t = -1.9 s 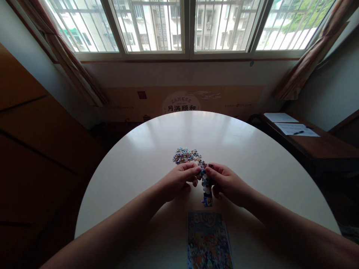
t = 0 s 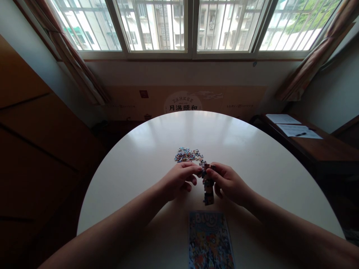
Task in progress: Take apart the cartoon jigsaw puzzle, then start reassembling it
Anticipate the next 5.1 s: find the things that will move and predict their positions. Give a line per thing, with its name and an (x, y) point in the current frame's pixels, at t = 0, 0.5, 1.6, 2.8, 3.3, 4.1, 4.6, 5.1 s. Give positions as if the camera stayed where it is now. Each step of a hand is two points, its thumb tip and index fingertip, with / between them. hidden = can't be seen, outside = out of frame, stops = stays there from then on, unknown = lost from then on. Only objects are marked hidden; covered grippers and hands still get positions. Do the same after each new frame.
assembled jigsaw puzzle section: (208, 185) (208, 188) (210, 186) (214, 189) stops
small jigsaw piece: hidden hidden (200, 170) (199, 167) (185, 161) hidden hidden hidden
small jigsaw piece: hidden hidden hidden hidden hidden (204, 171) (205, 173) (188, 161)
left hand: (203, 168)/(199, 172) (203, 170)/(199, 171) (201, 166)/(197, 168) (202, 167)/(199, 171) (184, 158)/(181, 162) (200, 172)/(202, 172) (200, 172)/(204, 168) (187, 160)/(189, 159)
right hand: (207, 170)/(206, 177) (206, 172)/(205, 180) (209, 172)/(209, 180) (206, 176)/(205, 179) (208, 172)/(209, 174) (205, 173)/(204, 176) (206, 173)/(205, 177) (214, 167)/(208, 163)

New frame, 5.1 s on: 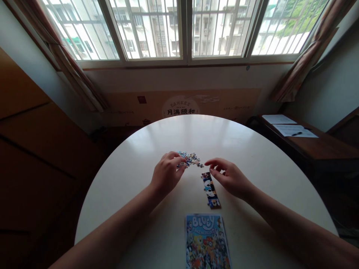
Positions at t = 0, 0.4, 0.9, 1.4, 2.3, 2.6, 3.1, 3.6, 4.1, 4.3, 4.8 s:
assembled jigsaw puzzle section: (211, 191) (210, 192) (205, 192) (204, 184) (200, 184) stops
left hand: (184, 164)/(186, 163) (186, 166)/(188, 164) (190, 176)/(192, 179) (192, 182)/(194, 183) (194, 182)/(194, 183) (194, 183)/(195, 182) (194, 181)/(196, 179) (192, 181)/(195, 181) stops
right hand: (210, 170)/(205, 167) (217, 181)/(203, 187) (211, 192)/(204, 188) (207, 188)/(200, 181) (206, 191)/(200, 194) (206, 192)/(200, 195) (206, 192)/(198, 193) (206, 192)/(198, 194) (205, 191)/(200, 193) (205, 191)/(201, 193) (205, 189)/(200, 188)

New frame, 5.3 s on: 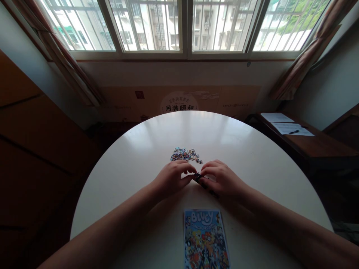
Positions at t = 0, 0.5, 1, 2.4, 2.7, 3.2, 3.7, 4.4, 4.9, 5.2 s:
assembled jigsaw puzzle section: (203, 183) (200, 180) (199, 180) (202, 176) stops
small jigsaw piece: hidden (194, 177) (183, 161) hidden hidden hidden hidden hidden hidden hidden
small jigsaw piece: hidden hidden hidden (196, 175) (182, 163) hidden hidden hidden hidden hidden
left hand: (192, 176)/(196, 176) (192, 176)/(194, 177) (182, 162)/(185, 160) (191, 172)/(193, 175) (180, 162)/(181, 165) (188, 166)/(190, 167) (193, 173)/(194, 175) (194, 173)/(195, 175) (198, 174)/(196, 175) (198, 174)/(196, 176)
right hand: (202, 180)/(200, 178) (199, 183)/(198, 182) (200, 181)/(197, 180) (202, 178)/(199, 177) (201, 179)/(198, 177) (200, 177)/(199, 169) (199, 180)/(199, 171) (200, 183)/(198, 170) stops

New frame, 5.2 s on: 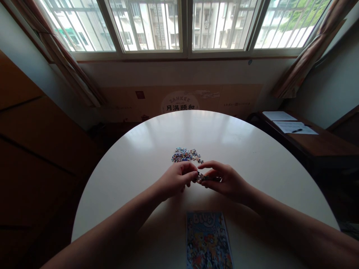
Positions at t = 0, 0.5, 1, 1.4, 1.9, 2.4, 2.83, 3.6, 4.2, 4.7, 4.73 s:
assembled jigsaw puzzle section: (206, 178) (208, 177) (209, 167) (212, 171) (212, 172) (209, 170) (211, 171) (213, 172) (206, 168) (205, 175) (205, 175)
small jigsaw piece: hidden (195, 174) (197, 172) (198, 172) (198, 174) (181, 162) hidden hidden hidden hidden hidden
left hand: (200, 174)/(198, 176) (195, 170)/(195, 171) (193, 173)/(198, 161) (193, 172)/(198, 161) (194, 172)/(200, 161) (179, 161)/(180, 160) (192, 168)/(192, 169) (178, 155)/(178, 157) (197, 171)/(197, 174) (199, 175)/(198, 175) (199, 176)/(198, 176)
right hand: (203, 185)/(198, 170) (203, 182)/(197, 172) (205, 170)/(201, 161) (204, 173)/(198, 171) (202, 172)/(200, 173) (205, 171)/(204, 172) (202, 174)/(202, 175) (201, 174)/(200, 175) (206, 171)/(211, 168) (205, 180)/(204, 175) (205, 180)/(204, 176)

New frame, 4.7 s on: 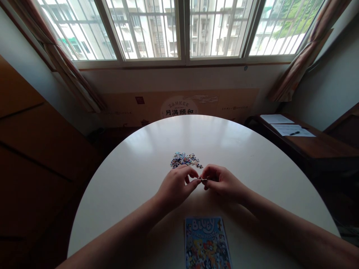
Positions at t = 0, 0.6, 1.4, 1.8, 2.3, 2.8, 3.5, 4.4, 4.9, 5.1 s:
small jigsaw piece: hidden hidden (196, 173) (179, 163) hidden hidden hidden hidden hidden hidden
small jigsaw piece: hidden hidden hidden hidden hidden (199, 179) (179, 163) hidden hidden hidden
left hand: (198, 181)/(197, 181) (197, 181)/(198, 181) (193, 173)/(193, 174) (177, 163)/(177, 161) (192, 173)/(191, 175) (195, 179)/(194, 182) (177, 161)/(177, 163) (194, 175)/(194, 179) stops
right hand: (204, 185)/(203, 181) (203, 184)/(200, 181) (201, 184)/(198, 176) (201, 183)/(199, 176) (202, 180)/(200, 173) (202, 180)/(200, 173) (202, 179)/(205, 172) (200, 178)/(202, 176) (201, 178)/(203, 176) (203, 177)/(203, 175)

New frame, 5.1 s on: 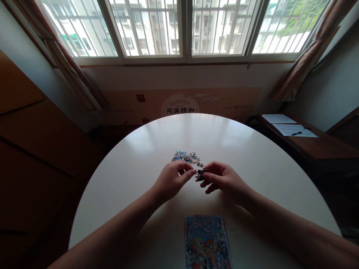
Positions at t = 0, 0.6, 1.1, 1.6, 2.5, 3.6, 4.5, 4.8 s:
assembled jigsaw puzzle section: (200, 176) (201, 179) (202, 184) (201, 178) (204, 170) (209, 165) (180, 154) hidden
small jigsaw piece: hidden (200, 174) (190, 166) (176, 160) hidden hidden hidden hidden
left hand: (195, 171)/(194, 175) (198, 174)/(195, 178) (188, 166)/(186, 169) (175, 158)/(173, 158) (190, 168)/(191, 171) (169, 152)/(170, 153) (169, 154)/(171, 155) (170, 154)/(173, 155)
right hand: (203, 176)/(204, 174) (205, 178)/(206, 175) (206, 183)/(205, 181) (204, 177)/(204, 174) (204, 170)/(206, 168) (206, 166)/(208, 165) (182, 154)/(181, 153) (197, 152)/(195, 150)

